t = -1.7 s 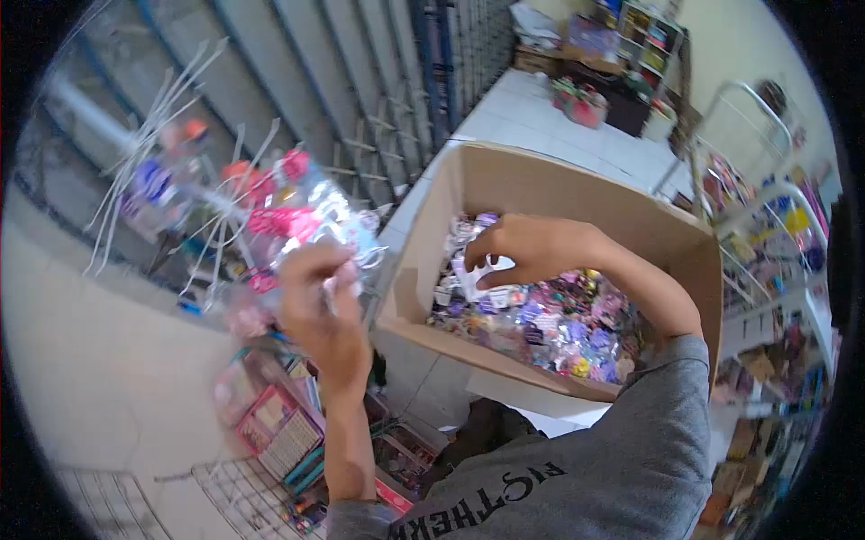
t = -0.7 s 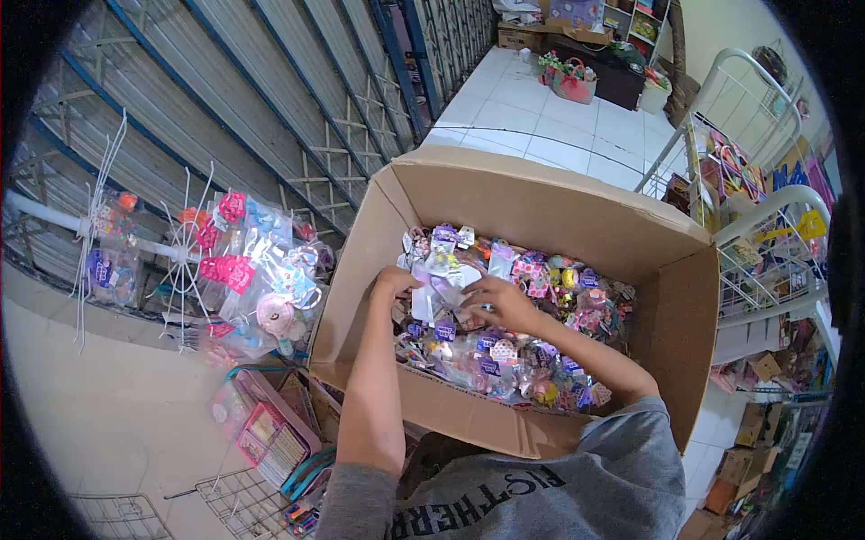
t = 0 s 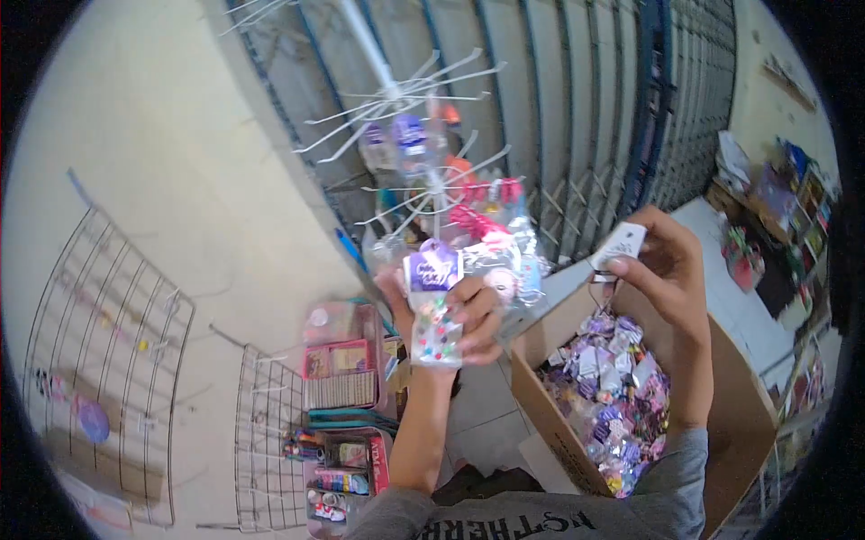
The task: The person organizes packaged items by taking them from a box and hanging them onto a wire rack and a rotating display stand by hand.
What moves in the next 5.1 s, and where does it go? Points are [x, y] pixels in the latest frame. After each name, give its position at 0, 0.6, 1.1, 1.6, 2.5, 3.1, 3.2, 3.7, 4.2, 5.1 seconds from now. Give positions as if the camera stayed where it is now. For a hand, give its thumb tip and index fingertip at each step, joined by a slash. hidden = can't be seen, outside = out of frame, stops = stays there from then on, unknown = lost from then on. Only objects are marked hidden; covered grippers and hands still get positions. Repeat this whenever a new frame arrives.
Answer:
purple-topped packet of colorful beads: [435, 305] [226, 505] outside outside outside [272, 459] [287, 409] [496, 245] [495, 218] [398, 185]
purple bead charm on white card: [616, 256] [119, 333] [105, 324] [185, 520] [164, 516] hidden hidden hidden hidden hidden
white rotating display stand: [426, 162] [426, 162] [426, 162] [426, 162] [426, 162] [426, 162] [426, 162] [426, 162] [418, 154] [416, 144]
left hand: [399, 285]/[448, 306] [221, 522]/[222, 499] outside/[209, 521] outside outside [225, 468]/[248, 435] [232, 428]/[267, 390] [298, 198]/[307, 188] [313, 177]/[317, 152] [325, 145]/[371, 130]
right hand: [609, 267]/[610, 245] [113, 332]/[115, 313] [99, 320]/[102, 310] [181, 512]/[179, 505] [160, 510]/[157, 500] [247, 446]/[257, 436] [267, 400]/[275, 387] [493, 220]/[497, 227] [482, 187]/[484, 188] [385, 161]/[392, 163]

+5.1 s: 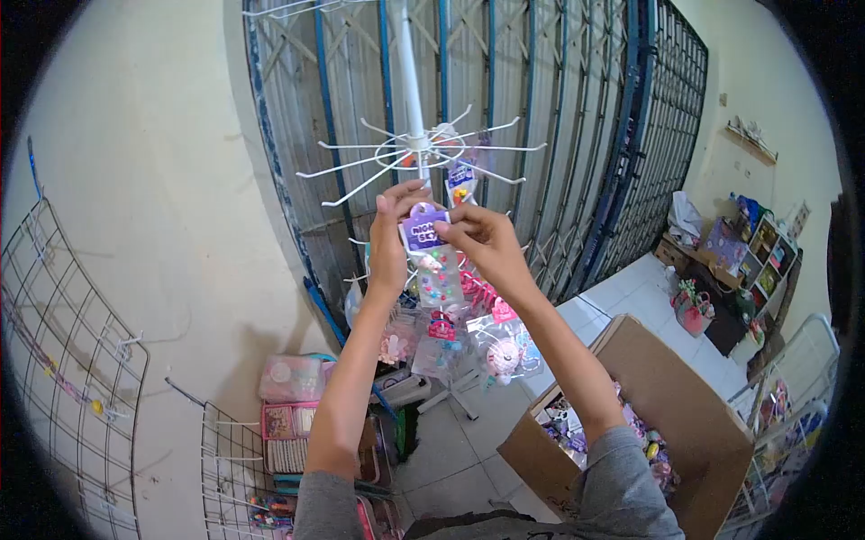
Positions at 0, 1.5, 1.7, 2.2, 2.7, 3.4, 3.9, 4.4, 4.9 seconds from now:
large cardboard box: [635, 425] [679, 427] [674, 433] [685, 429] [692, 437] [661, 446] [642, 435] stops
purple-topped packet of colorful beads: [431, 254] [397, 233] stops
white rotating display stand: [426, 202] [399, 236] stops
left hand: [375, 198]/[420, 188] [545, 405]/[536, 389] [540, 397]/[535, 386] [547, 396]/[546, 387] [566, 387]/[567, 376] [534, 404]/[525, 386] [555, 418]/[555, 406] [563, 431]/[546, 413] [562, 425]/[547, 409]
right hand: [441, 230]/[444, 233] [731, 472]/[742, 461] [715, 516]/[722, 514] [715, 511]/[721, 506] [713, 518]/[719, 511] [708, 513]/[717, 507] [718, 510]/[727, 498] [713, 519]/[729, 501] [705, 527]/[707, 527]

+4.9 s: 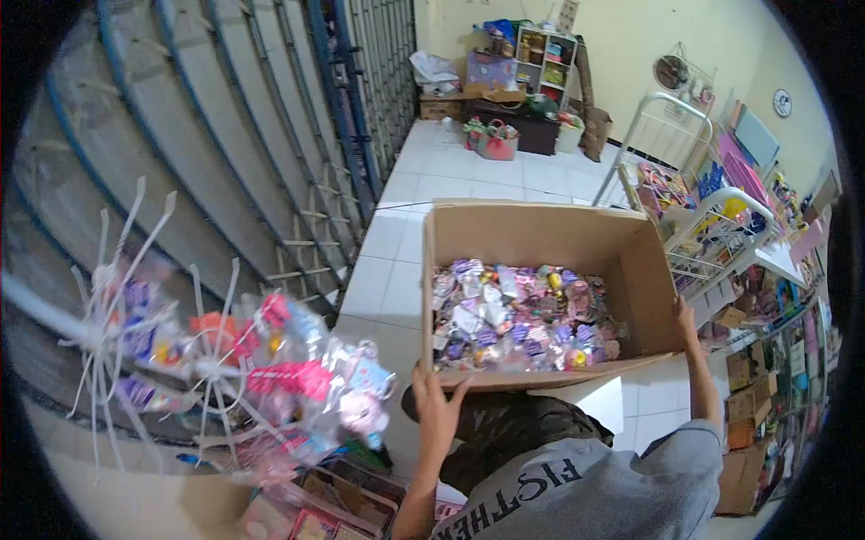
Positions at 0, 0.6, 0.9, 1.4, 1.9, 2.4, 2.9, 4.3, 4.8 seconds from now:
large cardboard box: [541, 297] [550, 236] [532, 285] [524, 265] [525, 264] [541, 240] [481, 260] stops
purple-topped packet with white figure and beads: hidden [462, 278] [462, 278] [462, 278] [480, 275] [500, 271] [511, 299] [490, 277] [357, 294]
left hand: [468, 381]/[441, 378] [441, 388]/[434, 396] [438, 398]/[425, 399] [447, 374]/[428, 369] [444, 383]/[432, 371] [453, 363]/[442, 353] [482, 311]/[469, 303] [445, 310]/[426, 301] [395, 395]/[388, 387]
right hand: [679, 305]/[680, 303] [660, 280]/[665, 256] [570, 278]/[561, 257] [483, 282]/[472, 257] [476, 290]/[471, 259] [506, 275]/[493, 256] [514, 283]/[496, 279] [491, 272]/[475, 257] [351, 292]/[337, 272]

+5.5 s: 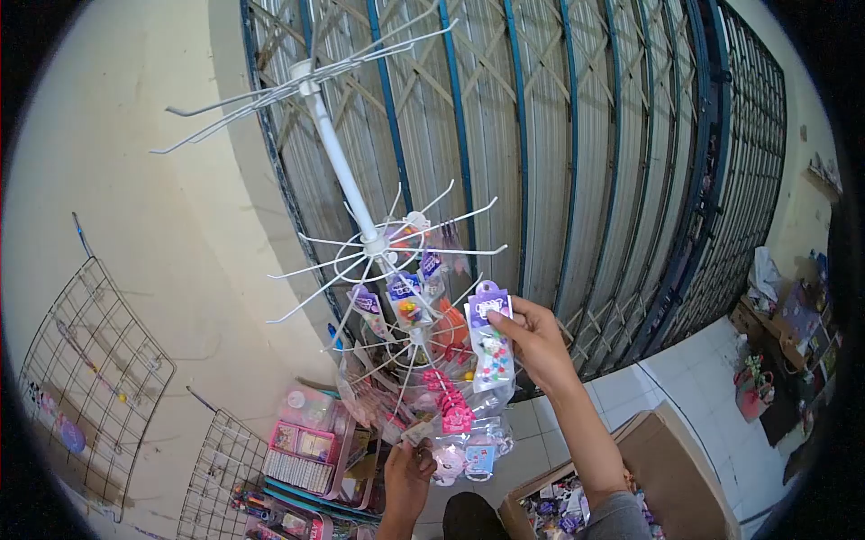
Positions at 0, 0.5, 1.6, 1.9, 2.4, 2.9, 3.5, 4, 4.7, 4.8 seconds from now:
purple-topped packet with white figure and beads: [491, 337] [478, 355] [420, 380] [430, 379] [426, 368] [406, 311] [401, 315] [413, 294] stops
small charm on white card: [419, 432] [290, 389] [314, 361] [318, 352] [314, 352] [319, 364] [331, 395] [387, 393] [196, 498] [165, 514]
left hand: [404, 443]/[417, 435] [290, 399]/[296, 378] [305, 373]/[308, 344] [303, 363]/[314, 338] [297, 362]/[312, 342] [306, 370]/[320, 352] [313, 408]/[337, 394] [368, 410]/[393, 390] [194, 524]/[195, 503] outside/[176, 526]
right hand: [494, 316]/[486, 309] [472, 333]/[465, 325] [411, 362]/[407, 352] [424, 359]/[421, 350] [417, 350]/[415, 348] [404, 301]/[408, 306] [409, 321]/[414, 321] [429, 397]/[419, 382] [201, 494]/[201, 486] [169, 513]/[169, 506]

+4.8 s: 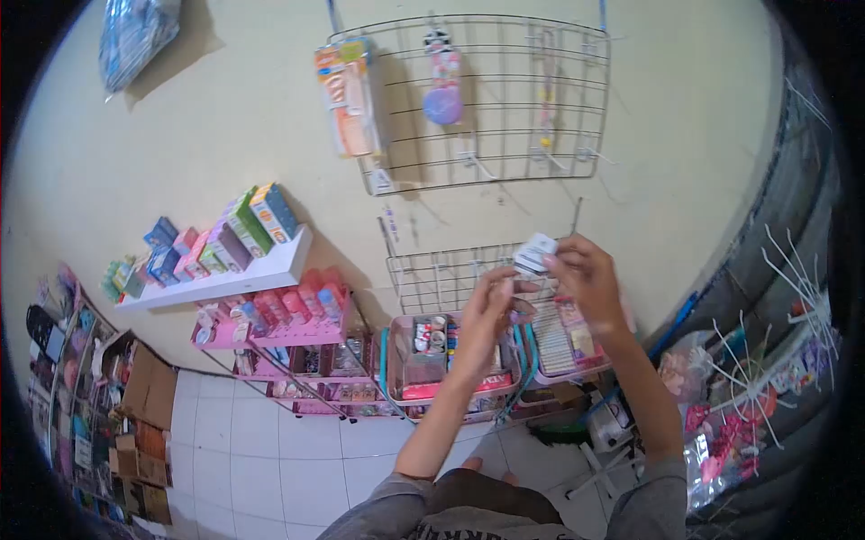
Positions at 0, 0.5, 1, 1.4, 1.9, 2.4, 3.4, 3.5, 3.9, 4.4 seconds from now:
small charm on white card: [535, 256] [376, 208] [379, 191] hidden hidden hidden hidden hidden hidden hidden
left hand: [506, 282]/[518, 272] [371, 216]/[378, 224] [377, 208]/[370, 209] [552, 340]/[529, 316] outside outside outside outside outside unknown
right hand: [548, 262]/[552, 259] [383, 205]/[388, 204] [384, 194]/[389, 193] [584, 411]/[587, 397] unknown

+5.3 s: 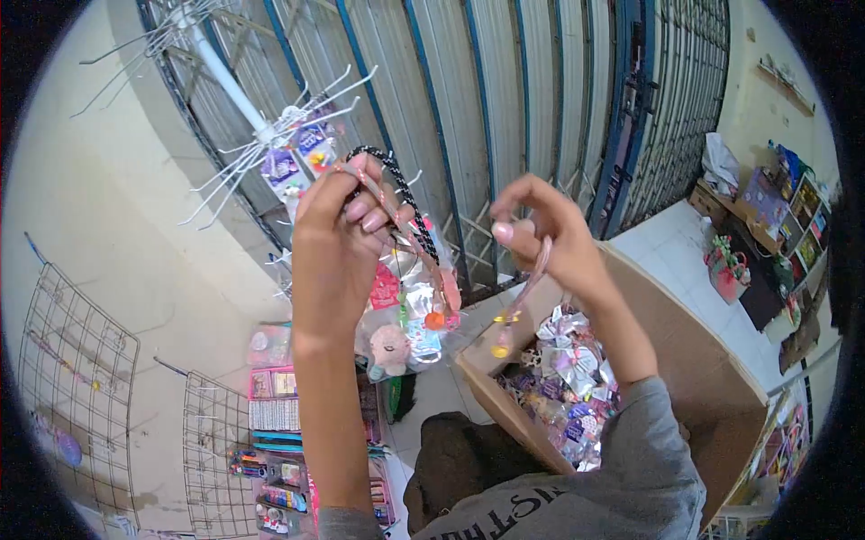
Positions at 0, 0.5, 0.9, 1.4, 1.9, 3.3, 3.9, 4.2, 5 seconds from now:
pink cord necklace with yellow beads: [520, 300] [588, 396] [627, 323] [703, 336] [482, 356] [51, 343] [70, 367] [64, 369] [44, 379]
bunch of cord necklaces with white tag: [406, 223] [554, 190] [605, 240] [585, 301] [380, 298] [225, 521] [230, 511] [222, 501] [137, 449]
left hand: [352, 162]/[364, 179] [542, 128]/[558, 142] [606, 205]/[613, 212] [562, 270]/[562, 266] [381, 298]/[364, 295] [220, 517]/[220, 523] [226, 509]/[221, 508] [219, 500]/[212, 500] [137, 454]/[133, 450]
right hand: [498, 243]/[491, 225] [539, 347]/[511, 310] [615, 305]/[603, 279] [694, 299]/[645, 298] [504, 257]/[433, 273] unknown

